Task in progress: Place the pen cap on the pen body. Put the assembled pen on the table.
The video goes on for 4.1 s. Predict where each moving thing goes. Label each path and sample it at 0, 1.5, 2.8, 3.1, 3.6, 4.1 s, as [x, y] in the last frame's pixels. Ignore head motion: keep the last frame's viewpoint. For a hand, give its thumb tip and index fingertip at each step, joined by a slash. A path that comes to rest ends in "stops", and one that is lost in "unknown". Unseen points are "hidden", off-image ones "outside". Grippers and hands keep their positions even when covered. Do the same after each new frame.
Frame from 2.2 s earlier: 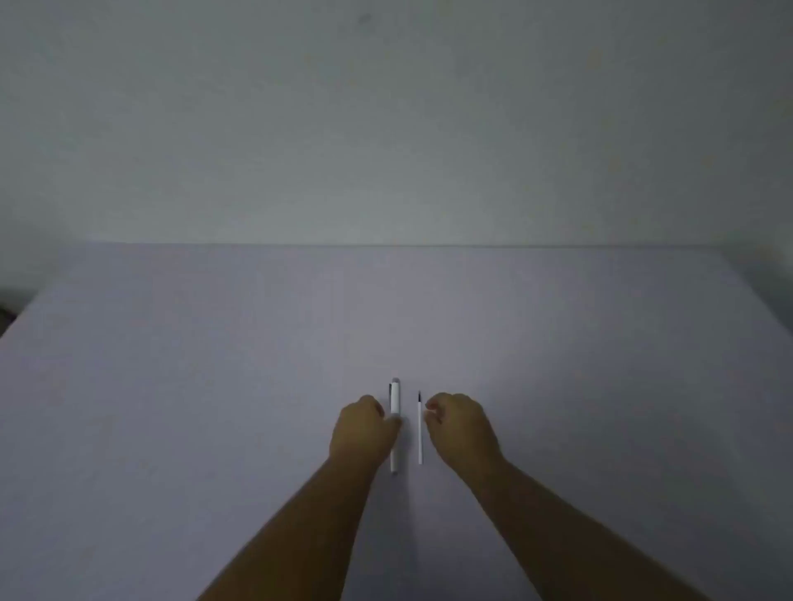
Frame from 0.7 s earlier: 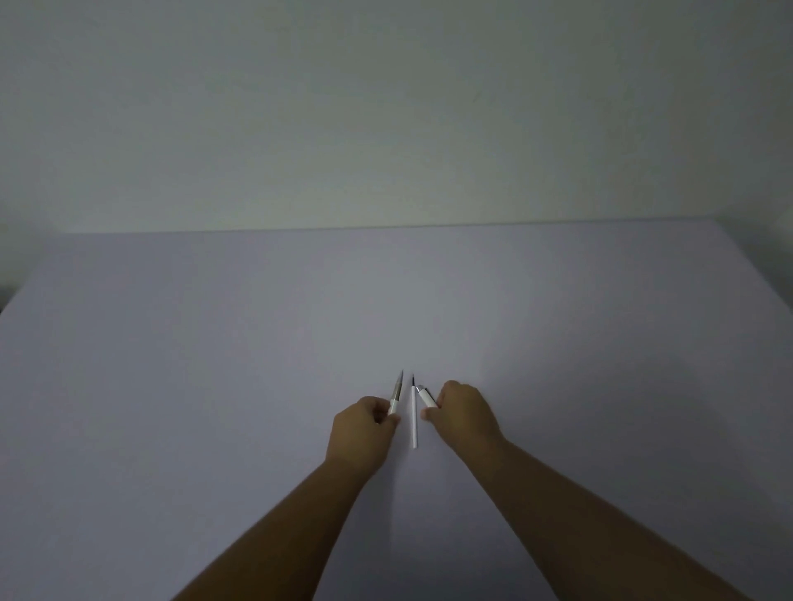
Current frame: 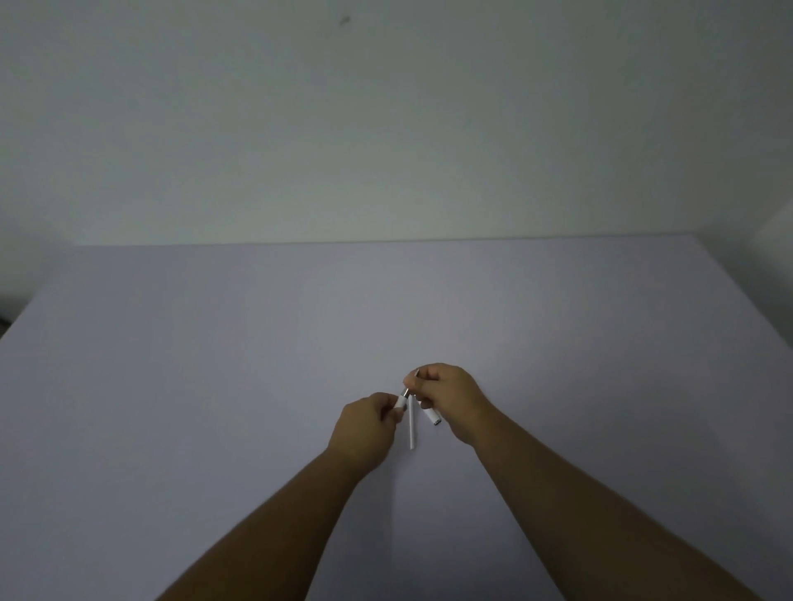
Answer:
silver pen grip section: [410, 385] [417, 382] [416, 386] [423, 368] [443, 363] [437, 404]
right hand: [405, 379]/[405, 387] [412, 379]/[413, 382] [412, 385]/[407, 380] [423, 369]/[413, 360] [445, 368]/[440, 359] [445, 401]/[444, 401]

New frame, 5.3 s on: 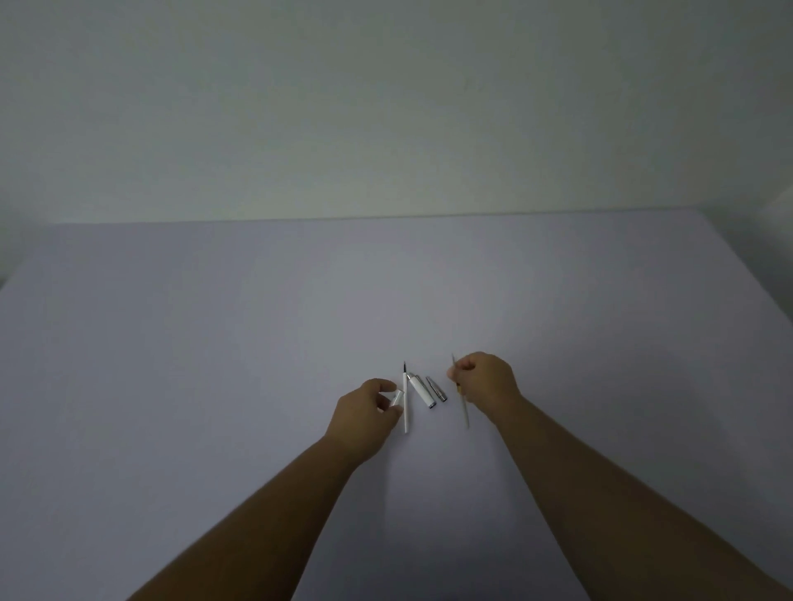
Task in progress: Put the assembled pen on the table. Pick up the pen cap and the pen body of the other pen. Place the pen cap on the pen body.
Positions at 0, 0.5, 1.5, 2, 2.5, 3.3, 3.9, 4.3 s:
white pen barrel: [395, 400] [391, 403] [373, 405] [395, 393] [392, 389] [395, 389] [396, 383] [399, 381]
silver pen grip section: [436, 389] [436, 389] [436, 389] [436, 389] [436, 389] [422, 329] [407, 356] [411, 360]
white refill with black tip: [405, 398] [405, 398] [399, 354] [411, 370] [399, 367] [406, 366] hidden hidden
clear refill with black ink: [461, 392] [457, 400] hidden hidden [459, 408] stops
left hand: [397, 400]/[394, 384] [393, 408]/[390, 403] [377, 405]/[370, 400] [400, 397]/[395, 395] [398, 394]/[394, 387] [401, 392]/[399, 372] [402, 387]/[396, 377] [405, 387]/[401, 382]
right hand: [451, 372]/[454, 377] [448, 382]/[456, 379] [400, 358]/[400, 360] [418, 340]/[419, 355] [443, 367]/[446, 376] [421, 332]/[419, 336] [405, 358]/[400, 351] [395, 355]/[409, 364]

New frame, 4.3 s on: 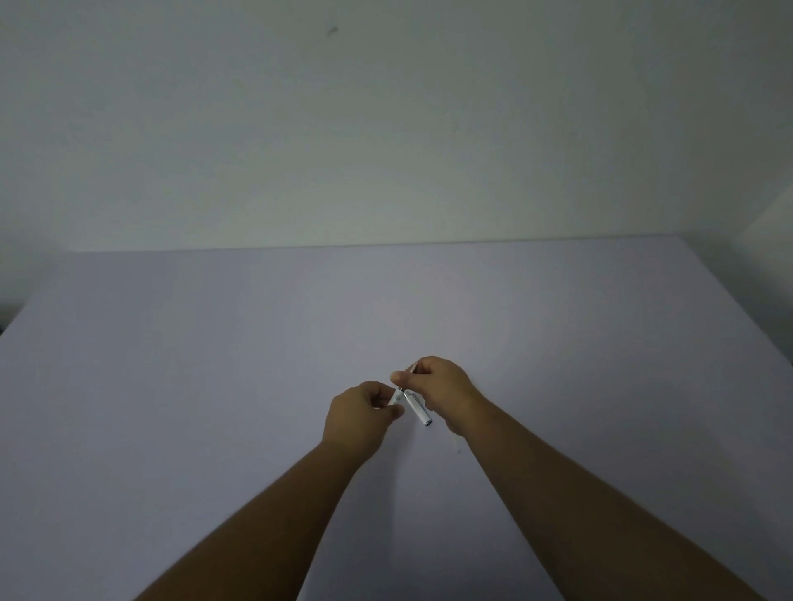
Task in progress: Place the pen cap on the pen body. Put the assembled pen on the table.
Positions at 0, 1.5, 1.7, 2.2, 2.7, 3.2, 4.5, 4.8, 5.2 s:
white pen barrel: [395, 398] [397, 394] [396, 392] [402, 394] [401, 393] [402, 393] [381, 420] [391, 417] [397, 416]
white pen cap with clip: [418, 409] [418, 409] [418, 409] [418, 409] [418, 409] [418, 409] [411, 355] [407, 358] [405, 368]
silver pen grip section: [406, 377] [410, 372] [408, 369] [414, 372] [413, 373] [413, 370] [392, 385] [399, 385] hidden
right hand: [391, 372]/[404, 381] [394, 363]/[405, 376] [396, 358]/[399, 367] [395, 359]/[409, 377] [397, 362]/[411, 376] [399, 362]/[407, 369] [414, 354]/[406, 357] [411, 355]/[405, 358] [407, 367]/[399, 373]

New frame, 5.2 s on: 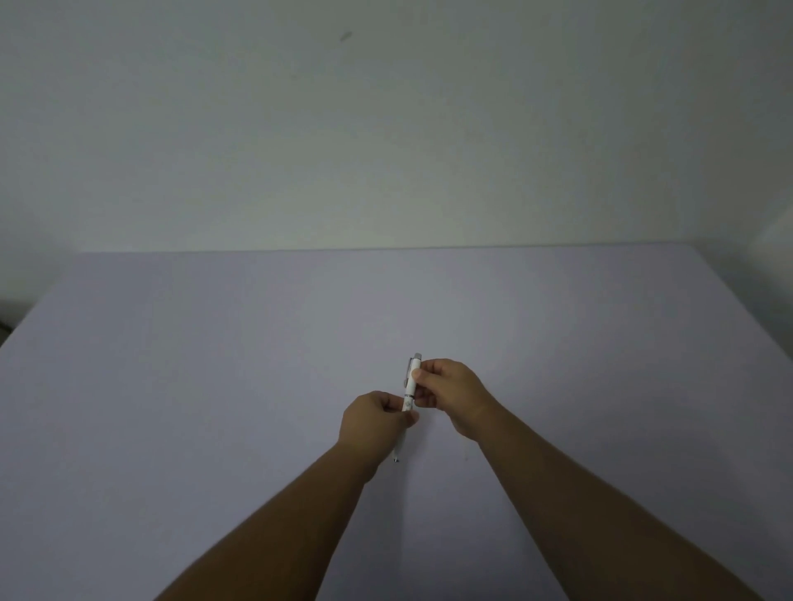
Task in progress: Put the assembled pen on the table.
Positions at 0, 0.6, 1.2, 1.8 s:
white pen barrel: [404, 423] [395, 443] stops
white pen cap with clip: [413, 374] [398, 397] stops
clear refill with black ink: hidden [458, 422] [428, 426] [425, 426]
left hand: [414, 410]/[411, 412] [407, 428]/[399, 427] stops
right hand: [415, 373]/[407, 379] [456, 412]/[466, 416] [428, 420]/[433, 423] [422, 421]/[426, 427]

